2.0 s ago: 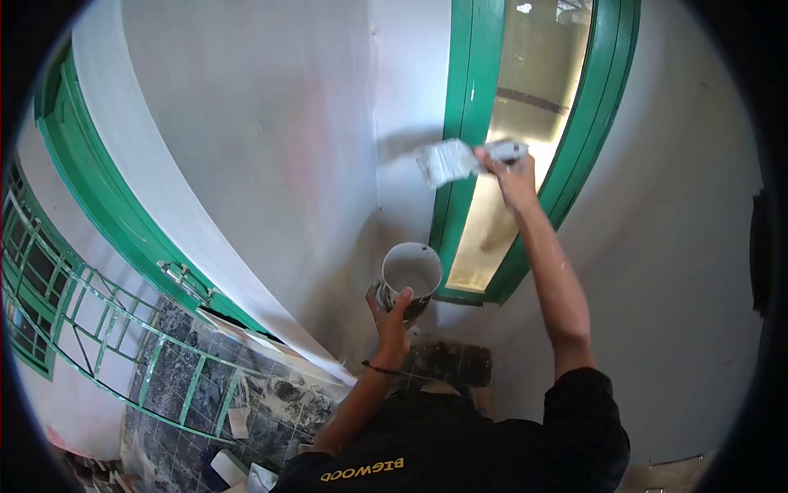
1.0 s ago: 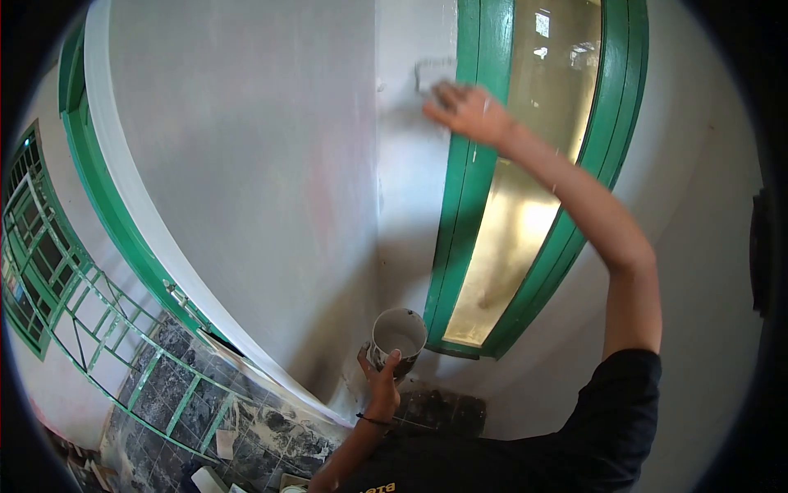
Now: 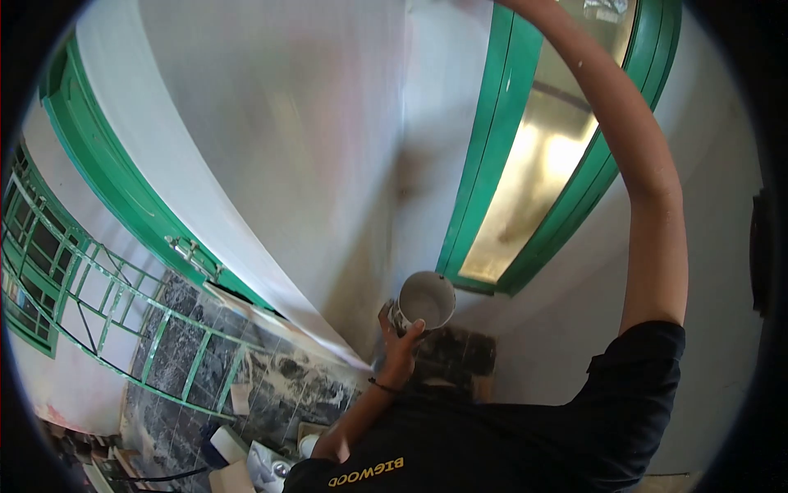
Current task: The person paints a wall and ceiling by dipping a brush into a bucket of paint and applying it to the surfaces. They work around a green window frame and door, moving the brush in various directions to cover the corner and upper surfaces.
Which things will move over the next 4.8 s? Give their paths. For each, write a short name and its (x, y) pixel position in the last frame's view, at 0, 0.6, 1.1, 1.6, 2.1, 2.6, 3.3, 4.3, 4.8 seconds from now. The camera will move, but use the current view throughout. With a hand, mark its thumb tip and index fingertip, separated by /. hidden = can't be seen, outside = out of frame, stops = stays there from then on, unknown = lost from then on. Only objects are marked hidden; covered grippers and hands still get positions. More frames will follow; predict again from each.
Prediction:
wide paint brush: (446, 157) (426, 225) (425, 165) (419, 153) (412, 140) (443, 8) outside (435, 3) outside
small paint bucket: (425, 303) (404, 343) (400, 334) (406, 328) (412, 321) (409, 325) (414, 323) (405, 324) (406, 327)
left hand: (420, 324)/(395, 304) (398, 362)/(381, 339) (393, 357)/(373, 335) unknown
right hand: outside (421, 243)/(418, 238) (424, 174)/(417, 160) unknown

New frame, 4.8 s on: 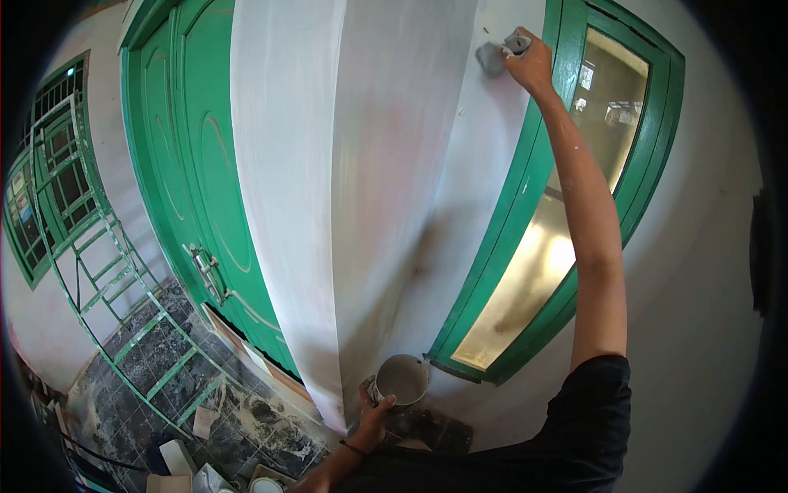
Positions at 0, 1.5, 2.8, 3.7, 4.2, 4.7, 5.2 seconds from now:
wide paint brush: (501, 54) (502, 56) (514, 17) (511, 1) outside (535, 17) (541, 7)
small paint bucket: (401, 382) (436, 322) (426, 329) (432, 330) (430, 323) (442, 326) (445, 317)
left hand: (394, 398)/(376, 378) (428, 333)/(409, 323) (420, 339)/(400, 332) (425, 339)/(403, 333) (425, 335)/(403, 327) (435, 334)/(418, 327) (439, 325)/(420, 320)
right hand: (506, 51)/(508, 43) (506, 70)/(484, 64) (509, 12)/(514, 2) outside (530, 13)/outside (530, 11)/outside (550, 24)/(534, 6)

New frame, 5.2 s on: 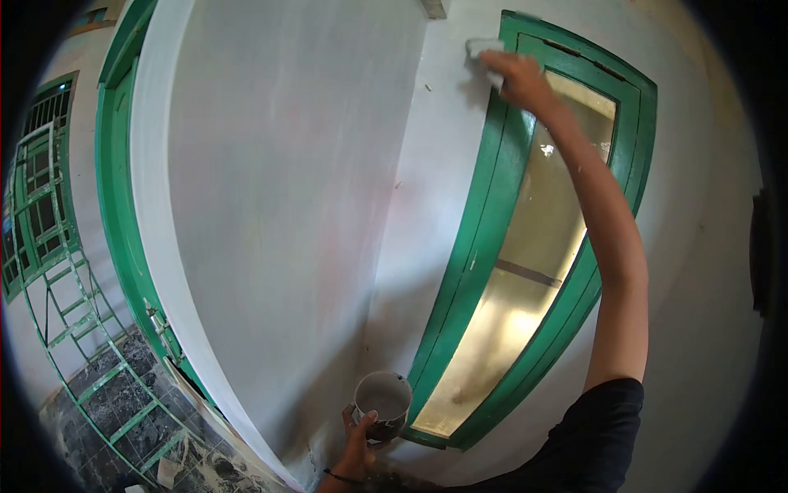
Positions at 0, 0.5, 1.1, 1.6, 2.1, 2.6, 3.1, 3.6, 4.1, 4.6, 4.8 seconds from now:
wide paint brush: (488, 55) (479, 95) (512, 85) (517, 4) (464, 109) outside (452, 80) outside (444, 152) (376, 350) (391, 311)
small paint bucket: (382, 404) (388, 415) (382, 415) (387, 414) (382, 404) (388, 388) (383, 387) (380, 393) (364, 425) (345, 449) (345, 443)
left hand: (373, 414)/(357, 405) (375, 423)/(366, 413) (371, 425)/(357, 413) (377, 422)/(362, 413) (375, 413)/(360, 405) (379, 395)/(364, 389) (376, 396)/(364, 389) (371, 400)/(356, 395) (352, 435)/(344, 422) (328, 458)/(328, 443) (329, 452)/(329, 438)
right hand: (499, 75)/(480, 55) (475, 89)/(484, 79) (512, 72)/(528, 73) (516, 2)/(521, 3) (469, 109)/(459, 98) outside (472, 88)/(452, 80) outside (451, 187)/(435, 173) (384, 354)/(377, 344) (396, 317)/(391, 306)

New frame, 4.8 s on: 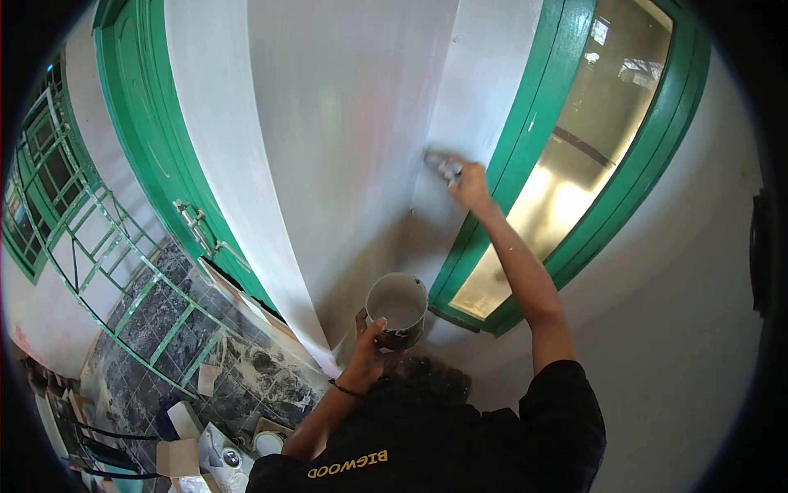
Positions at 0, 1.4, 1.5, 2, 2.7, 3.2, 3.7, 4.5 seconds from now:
wide paint brush: (446, 168) (427, 192) (419, 214) (493, 128) (440, 235) (512, 115) (462, 225) (502, 177)
small paint bucket: (396, 309) (394, 309) (389, 316) (378, 331) (372, 333) (371, 332) (373, 331) (383, 327)
left hand: (380, 319)/(377, 306) (377, 323)/(381, 308) (373, 330)/(377, 314) (360, 348)/(366, 330) (354, 349)/(361, 332) (353, 347)/(362, 331) (355, 347)/(359, 328) (364, 337)/(376, 327)
right hand: (451, 174)/(446, 162) (419, 218)/(416, 213) (415, 236)/(410, 229) (489, 146)/(488, 126) (448, 249)/(443, 239) (509, 147)/(507, 133) (459, 242)/(457, 234) (503, 184)/(512, 192)

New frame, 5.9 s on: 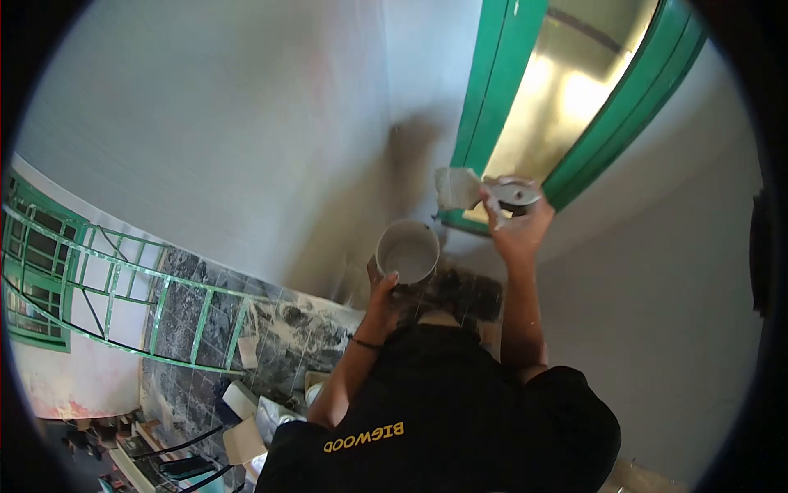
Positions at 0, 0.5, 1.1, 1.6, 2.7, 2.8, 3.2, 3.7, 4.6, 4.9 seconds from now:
wide paint brush: (478, 191) (454, 277) (458, 292) (476, 273) (502, 4) outside (465, 23) (428, 132) (425, 94) (422, 140)
small paint bucket: (408, 255) (426, 287) (429, 299) (440, 281) (434, 213) (428, 219) (417, 249) (409, 269) (409, 254) (405, 255)
left hand: (395, 273)/(387, 252) (430, 314)/(393, 270) (437, 325)/(396, 282) (449, 304)/(409, 271) (436, 229)/(401, 220) (429, 236)/(393, 223) (410, 268)/(383, 244) (400, 289)/(380, 263) (402, 277)/(378, 255) (398, 277)/(376, 254)
right hand: (481, 190)/(496, 181) (442, 278)/(458, 264) (447, 292)/(465, 280) (472, 272)/(487, 261) (500, 7)/outside outside (468, 64)/(456, 56) (443, 151)/(429, 134) (425, 128)/(418, 118) (435, 157)/(422, 143)

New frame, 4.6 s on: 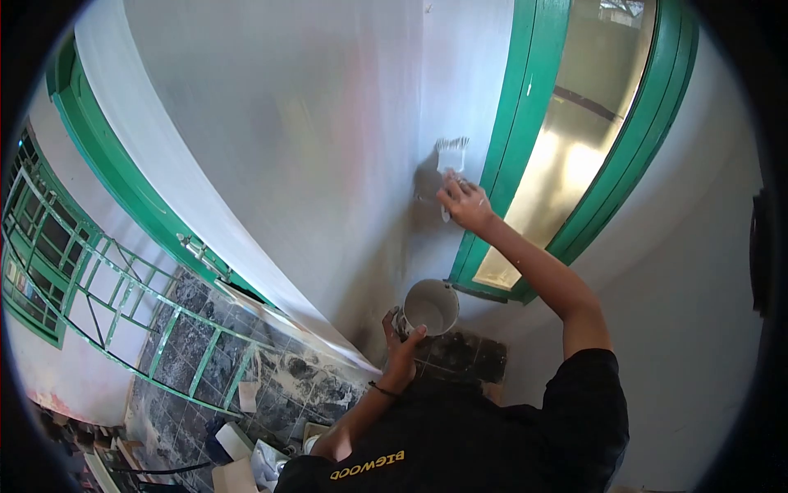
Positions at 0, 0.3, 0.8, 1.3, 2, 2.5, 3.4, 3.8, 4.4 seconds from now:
wide paint brush: (449, 168) (444, 208) (450, 159) (423, 249) (444, 175) (442, 216) (445, 231) (494, 136) (453, 279)
small paint bucket: (430, 309) (427, 310) (420, 326) (415, 339) (425, 310) (425, 289) (417, 314) (408, 328) (404, 345)
left hand: (423, 329)/(401, 310) (421, 328)/(399, 308) (410, 343)/(395, 321) (403, 355)/(392, 333) (416, 331)/(401, 308) (420, 310)/(406, 293) (404, 333)/(396, 311) (394, 348)/(388, 326) (389, 365)/(387, 339)
right hand: (448, 197)/(442, 189) (455, 224)/(444, 211) (450, 191)/(447, 191) (428, 261)/(425, 258) (448, 188)/(455, 186) (444, 225)/(449, 220) (446, 232)/(451, 224) (496, 162)/(493, 157) (457, 286)/(460, 278)

